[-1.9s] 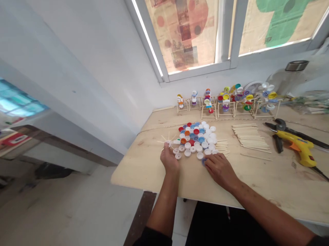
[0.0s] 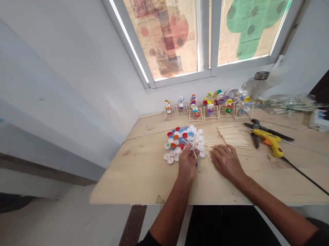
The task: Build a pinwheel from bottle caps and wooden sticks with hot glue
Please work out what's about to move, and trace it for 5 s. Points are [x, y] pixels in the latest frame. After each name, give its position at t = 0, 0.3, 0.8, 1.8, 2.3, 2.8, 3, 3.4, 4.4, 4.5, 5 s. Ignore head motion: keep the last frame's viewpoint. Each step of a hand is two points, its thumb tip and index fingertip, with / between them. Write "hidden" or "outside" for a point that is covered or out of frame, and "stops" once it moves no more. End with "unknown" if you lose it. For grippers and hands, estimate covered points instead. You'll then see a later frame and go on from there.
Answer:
white cap pinwheel with wooden spokes: [193, 146] [183, 151] [175, 157] [195, 163] [197, 162] [196, 161] [194, 161] [194, 161] [199, 162] stops
blue bottle cap with logo: [194, 165] [194, 165] [194, 165] [216, 171] stops
yellow hot glue gun: [271, 141] [271, 141] [271, 141] [271, 141] [271, 141] [268, 140] [267, 140] [270, 132] [238, 170] [236, 169] [233, 168]
left hand: [190, 144]/[191, 145] [182, 148]/[184, 149] [175, 156]/[176, 157] [196, 166]/[194, 164] [199, 163]/[197, 162] [196, 162]/[196, 161] [195, 161]/[195, 160] [195, 162]/[195, 161] [202, 166]/[196, 159] stops
right hand: [214, 156]/[211, 153] [204, 155]/[204, 153] [204, 158]/[203, 154] [215, 173]/[214, 168] [277, 151]/[278, 149] unknown

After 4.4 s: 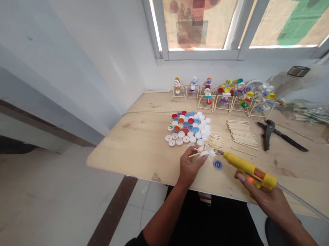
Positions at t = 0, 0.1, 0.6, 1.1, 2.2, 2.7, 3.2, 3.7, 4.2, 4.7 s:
white cap pinwheel with wooden spokes: [204, 152] [204, 152] [205, 152] [205, 152] [203, 152] [202, 151] [202, 150] [200, 150] [194, 150] [198, 154]
yellow hot glue gun: [250, 172] [248, 170] [242, 167] [241, 167] hidden [300, 143] [287, 144] [288, 149] [282, 147] [282, 147]
left hand: [206, 157]/[201, 148] [206, 157]/[201, 148] [208, 157]/[202, 148] [207, 157]/[202, 148] [206, 155]/[200, 149] [206, 154]/[200, 149] [205, 153]/[200, 148] [204, 152]/[198, 148] [196, 153]/[191, 151] [200, 157]/[196, 152]
right hand: [238, 175]/[238, 175] [236, 174]/[239, 178] [232, 171]/[233, 173] [231, 172]/[233, 176] unknown

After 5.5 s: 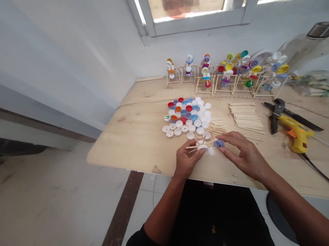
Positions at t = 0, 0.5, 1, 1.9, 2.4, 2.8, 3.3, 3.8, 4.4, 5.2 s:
white cap pinwheel with wooden spokes: [203, 147] [203, 147] [205, 145] [206, 145] [206, 146] [206, 146] [206, 146] [212, 151] [212, 153] [206, 150]
blue bottle cap with logo: [219, 143] [217, 145] [220, 145] [219, 145] [219, 146] [219, 147] [220, 148] [226, 157] [223, 162] [216, 160]
left hand: [205, 150]/[202, 141] [204, 151]/[202, 144] [206, 146]/[202, 142] [207, 145]/[203, 140] [207, 145]/[203, 141] [207, 146]/[204, 142] [207, 146]/[204, 142] [216, 155]/[212, 149] [217, 162]/[213, 150] [210, 156]/[208, 148]
right hand: [221, 149]/[216, 140] [219, 150]/[214, 143] [222, 153]/[220, 143] [221, 151]/[218, 145] [221, 151]/[216, 146] [221, 151]/[217, 148] [221, 151]/[218, 149] [231, 155]/[228, 149] [221, 157]/[218, 160] [213, 154]/[212, 157]

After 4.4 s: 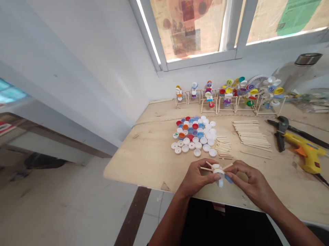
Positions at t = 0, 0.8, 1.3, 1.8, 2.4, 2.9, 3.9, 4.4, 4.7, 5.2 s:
white cap pinwheel with wooden spokes: [217, 169] [212, 166] [207, 164] [200, 162] [200, 162] [200, 162] [199, 162] [199, 162] [199, 161] [203, 158]
blue bottle cap with logo: [228, 178] [221, 176] [217, 173] [211, 169] [211, 169] [211, 169] [211, 170] [210, 170] [210, 169] [215, 164]
translucent blue bottle cap: hidden hidden hidden hidden [202, 141] [202, 141] hidden hidden [215, 144] [226, 166]
left hand: [223, 178]/[219, 166] [215, 172]/[214, 165] [208, 166]/[208, 161] [198, 161]/[200, 160] [198, 161]/[199, 160] [198, 161]/[199, 161] [198, 162]/[199, 160] [197, 162]/[199, 160] [197, 161]/[199, 160] [203, 157]/[203, 158]
right hand: [226, 173]/[224, 177] [219, 170]/[218, 174] [227, 161]/[224, 162] [213, 150]/[211, 149] [203, 143]/[202, 139] [209, 149]/[205, 144] [203, 141]/[204, 144] [201, 141]/[202, 143] [216, 148]/[217, 150] [228, 171]/[226, 172]

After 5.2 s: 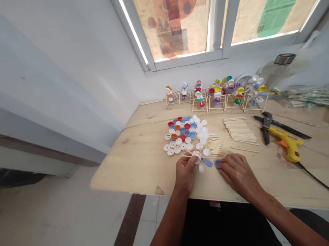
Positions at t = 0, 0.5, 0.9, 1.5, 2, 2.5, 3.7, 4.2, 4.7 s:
white cap pinwheel with wooden spokes: [196, 158] [199, 157] [199, 157] [199, 157] [200, 157] [200, 157] [200, 156] [200, 156] [203, 157]
blue bottle cap with logo: [208, 162] [211, 162] [210, 161] [211, 162] [211, 162] [212, 161] [211, 161] [211, 159] [212, 157]
yellow hot glue gun: [288, 141] [288, 141] [288, 141] [288, 141] [288, 141] [288, 141] [320, 139] [272, 167] [250, 173]
left hand: [196, 157]/[197, 158] [199, 156]/[200, 156] [199, 156]/[199, 157] [199, 156]/[198, 156] [199, 156]/[199, 156] [200, 156]/[199, 156] [200, 156]/[200, 156] [201, 156]/[200, 157] [204, 158]/[200, 152]
right hand: [220, 168]/[219, 169] [246, 152]/[245, 149] [245, 150]/[246, 152] [245, 155]/[244, 155] [270, 153]/[268, 154] [295, 153]/[298, 154] [314, 139]/[305, 138] [267, 172]/[264, 170] [241, 179]/[238, 174]

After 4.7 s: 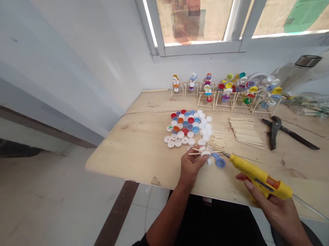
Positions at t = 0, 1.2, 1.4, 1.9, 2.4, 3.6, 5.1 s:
yellow hot glue gun: [261, 179] [251, 177] [249, 177] [251, 175] [253, 172] [297, 149] [300, 156]
long thin wooden stick: [249, 159] [249, 159] [249, 159] [249, 159] [249, 159] [249, 159] [243, 153]

